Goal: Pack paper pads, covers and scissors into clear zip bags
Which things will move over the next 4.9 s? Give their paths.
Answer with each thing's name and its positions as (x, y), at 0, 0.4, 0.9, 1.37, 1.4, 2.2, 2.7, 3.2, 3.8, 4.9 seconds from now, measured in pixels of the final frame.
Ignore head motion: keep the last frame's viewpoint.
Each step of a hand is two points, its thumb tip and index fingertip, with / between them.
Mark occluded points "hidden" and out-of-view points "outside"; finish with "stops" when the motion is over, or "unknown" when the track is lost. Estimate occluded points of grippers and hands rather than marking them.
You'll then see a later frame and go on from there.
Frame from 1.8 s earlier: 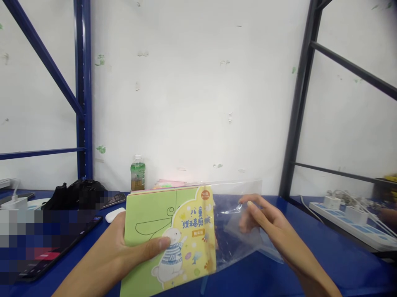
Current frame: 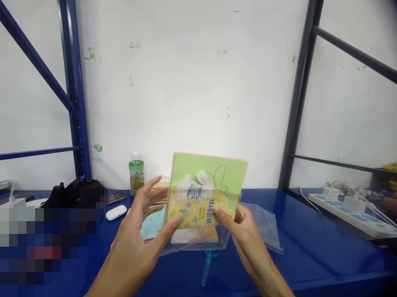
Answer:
green paper pad with yellow cover: (205, 194) (192, 221) (169, 248) (179, 244) (179, 244) (180, 247) (179, 248) (178, 248) (178, 247) (179, 244)
clear zip bag: (200, 216) (193, 217) (169, 246) (180, 241) (180, 241) (180, 244) (179, 244) (178, 245) (177, 244) (179, 241)
blue scissors: (208, 262) (208, 262) (208, 262) (218, 264) (219, 264) (202, 221) (186, 236) (186, 232) (180, 250) (182, 253)
left hand: (179, 208)/(163, 180) (180, 212)/(174, 195) (167, 210)/(165, 205) (174, 208)/(174, 218) (174, 209)/(174, 220) (174, 223)/(176, 213) (173, 226)/(177, 211) (170, 241)/(174, 209) (167, 224)/(174, 209) (165, 200)/(167, 196)
right hand: (216, 206)/(207, 201) (205, 211)/(198, 206) (213, 245)/(219, 246) (219, 258)/(228, 259) (220, 257)/(230, 259) (214, 220)/(215, 219) (205, 230)/(194, 221) (216, 231)/(195, 224) (201, 241)/(183, 229) (197, 229)/(188, 202)

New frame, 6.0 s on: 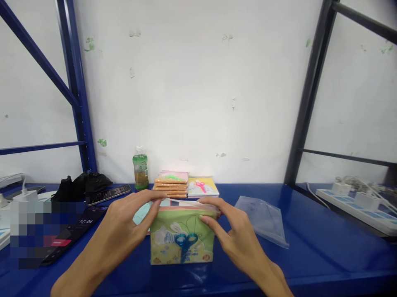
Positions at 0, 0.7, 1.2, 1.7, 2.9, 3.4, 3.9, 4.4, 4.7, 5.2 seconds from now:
green paper pad with yellow cover: (182, 236) (183, 236) (183, 236) (183, 235) (195, 227) (218, 183) (204, 184) stops
clear zip bag: (182, 233) (183, 234) (183, 234) (183, 234) (195, 227) (218, 182) (204, 184) stops
blue scissors: (185, 244) (186, 243) (186, 244) (185, 242) (197, 235) (218, 182) (204, 182) stops
light blue paper pad: (143, 214) (143, 214) (143, 214) (143, 214) (143, 214) (143, 214) (143, 214) (143, 214) (147, 219) (150, 219)
orange scissors: hidden hidden hidden hidden hidden (200, 216) (200, 216) (204, 209) (207, 203) (222, 205)
left hand: (162, 203)/(166, 197) (167, 213)/(163, 220) (171, 209)/(165, 209) (171, 217)/(176, 204) (164, 207)/(161, 202) (145, 193)/(148, 196) (154, 202)/(159, 206) (178, 224)/(185, 218) (147, 209)/(139, 204) (153, 216)/(150, 212)
right hand: (204, 216)/(199, 203) (204, 223)/(204, 221) (209, 212)/(225, 228) (206, 210)/(202, 207) (213, 201)/(210, 203) (220, 168)/(220, 171) (209, 181)/(212, 183) (213, 209)/(214, 208) (209, 203)/(213, 208) (161, 237)/(174, 225)

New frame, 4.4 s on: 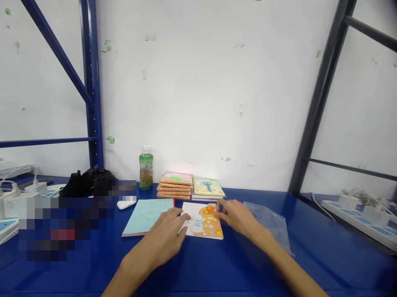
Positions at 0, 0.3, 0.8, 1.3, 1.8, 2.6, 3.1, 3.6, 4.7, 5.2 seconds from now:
light blue paper pad: (149, 216) (153, 217) (157, 218) (154, 244) (159, 252) (160, 252) (160, 254) (164, 245) (165, 253) (175, 257)
orange rabbit cover: (206, 221) (206, 221) (206, 221) (203, 218) (206, 220) (212, 223) (215, 222) (214, 221) (210, 232) (200, 247)
orange scissors: (210, 212) (213, 206) (227, 209) stops
left hand: (183, 225)/(190, 219) (152, 208)/(144, 202) (158, 215)/(154, 211) (152, 218)/(146, 211) (169, 217)/(160, 211) (145, 288)/(152, 246) (165, 225)/(163, 210) (163, 215)/(155, 218) (158, 222)/(154, 223) (159, 215)/(155, 208)
right hand: (218, 213)/(218, 211) (214, 206)/(217, 212) (166, 237)/(178, 226) (189, 241)/(190, 233) (212, 240)/(210, 220) (227, 233)/(219, 224) (233, 231)/(228, 208) (228, 236)/(227, 208) (228, 241)/(222, 213) (222, 252)/(212, 231)

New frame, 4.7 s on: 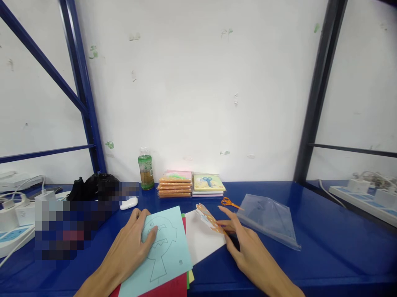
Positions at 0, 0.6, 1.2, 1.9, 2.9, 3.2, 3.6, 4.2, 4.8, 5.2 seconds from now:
light blue paper pad: (159, 252) (170, 254) (181, 244) (185, 221) (186, 225) (186, 223) (186, 221) (189, 216) (172, 197) (169, 197)
orange rabbit cover: (208, 227) (199, 243) (194, 232) (202, 221) (201, 226) (201, 225) (200, 222) (204, 221) (189, 198) (186, 197)
clear zip bag: (268, 219) (268, 219) (268, 219) (268, 219) (268, 219) (266, 218) (268, 201) (254, 182) (240, 185) (237, 187)
left hand: (156, 221)/(153, 222) (156, 214)/(154, 208) (155, 254)/(145, 224) (174, 222)/(172, 206) (187, 226)/(185, 220) (188, 227)/(186, 219) (189, 216)/(184, 210) (188, 208)/(189, 196) (169, 193)/(165, 185) (168, 193)/(161, 181)
right hand: (227, 235)/(219, 208) (219, 246)/(210, 226) (195, 232)/(199, 202) (197, 221)/(193, 207) (240, 192)/(233, 178) (272, 205)/(276, 192) (283, 184)/(281, 183) (305, 185)/(286, 183) (275, 181)/(257, 185) (274, 189)/(254, 194)

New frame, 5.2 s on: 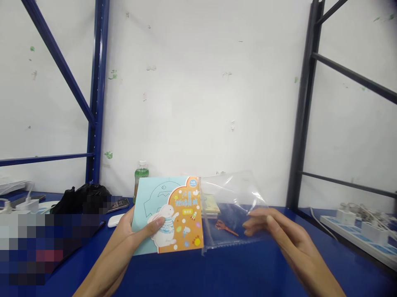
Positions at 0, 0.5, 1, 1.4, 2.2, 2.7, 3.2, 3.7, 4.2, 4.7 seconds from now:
light blue paper pad: (167, 215) (169, 217) (168, 213) (189, 226) (207, 222) (206, 241) (200, 249) stops
orange rabbit cover: (183, 217) (184, 220) (184, 215) (202, 232) (212, 237) (201, 259) (196, 264) stops
orange scissors: (224, 227) (224, 227) (224, 227) hidden hidden hidden hidden (229, 242) (241, 206) (207, 226)
clear zip bag: (233, 210) (233, 212) (227, 210) (223, 238) (222, 242) (206, 241) (199, 247) stops
left hand: (169, 211)/(160, 198) (169, 213)/(161, 201) (169, 210)/(161, 200) (175, 230)/(173, 216) (183, 227)/(170, 197) (191, 226)/(190, 219) (184, 219)/(185, 220) (183, 219)/(184, 216) (188, 223)/(185, 218) (190, 225)/(186, 219)
right hand: (266, 215)/(249, 218) (263, 222)/(246, 224) (244, 223)/(232, 222) (233, 234)/(233, 210) (227, 225)/(226, 232) (226, 213)/(214, 210) (225, 228)/(219, 219) (235, 245)/(237, 251) (256, 216)/(252, 219) (230, 228)/(223, 230)

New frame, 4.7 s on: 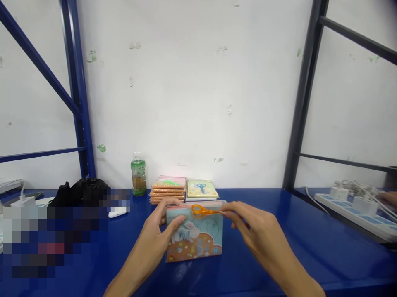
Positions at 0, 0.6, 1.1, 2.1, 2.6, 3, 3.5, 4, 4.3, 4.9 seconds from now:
light blue paper pad: (194, 233) (195, 236) (195, 237) (198, 245) (197, 187) (193, 187) stops
orange rabbit cover: hidden hidden (194, 248) (193, 262) (198, 191) (196, 191) (191, 191) stops
orange scissors: (205, 211) (206, 221) (202, 248) (205, 266) (203, 190) (202, 189) (200, 189) stops
clear zip bag: (194, 231) (195, 233) (197, 234) (198, 244) (197, 187) (193, 187) stops
pink paper pad with orange cover: (169, 182) (169, 182) (169, 182) (169, 182) (169, 182) (165, 183) (169, 190) (176, 214) (185, 214) (194, 217)
green scissors: (169, 183) (169, 183) (169, 183) (169, 183) (169, 183) (164, 185) (170, 190) (186, 210) (196, 211) (205, 209)
clear zip bag: (169, 182) (169, 182) (169, 182) (169, 182) (169, 182) (165, 183) (169, 190) (177, 214) (185, 214) (195, 217)
left hand: (186, 211)/(182, 206) (184, 213)/(185, 213) (185, 228)/(184, 207) (171, 212)/(162, 226) (157, 205)/(148, 219) (147, 212)/(146, 215) (139, 198)/(139, 203) (163, 209)/(162, 200) (167, 204)/(163, 197) (177, 211)/(175, 221)
right hand: (226, 212)/(220, 214) (228, 209)/(220, 214) (216, 221)/(213, 201) (214, 205)/(215, 216) (205, 177)/(208, 175) (176, 188)/(177, 178) (177, 198)/(177, 196) (208, 209)/(210, 197) (199, 208)/(196, 208) (207, 205)/(203, 203)

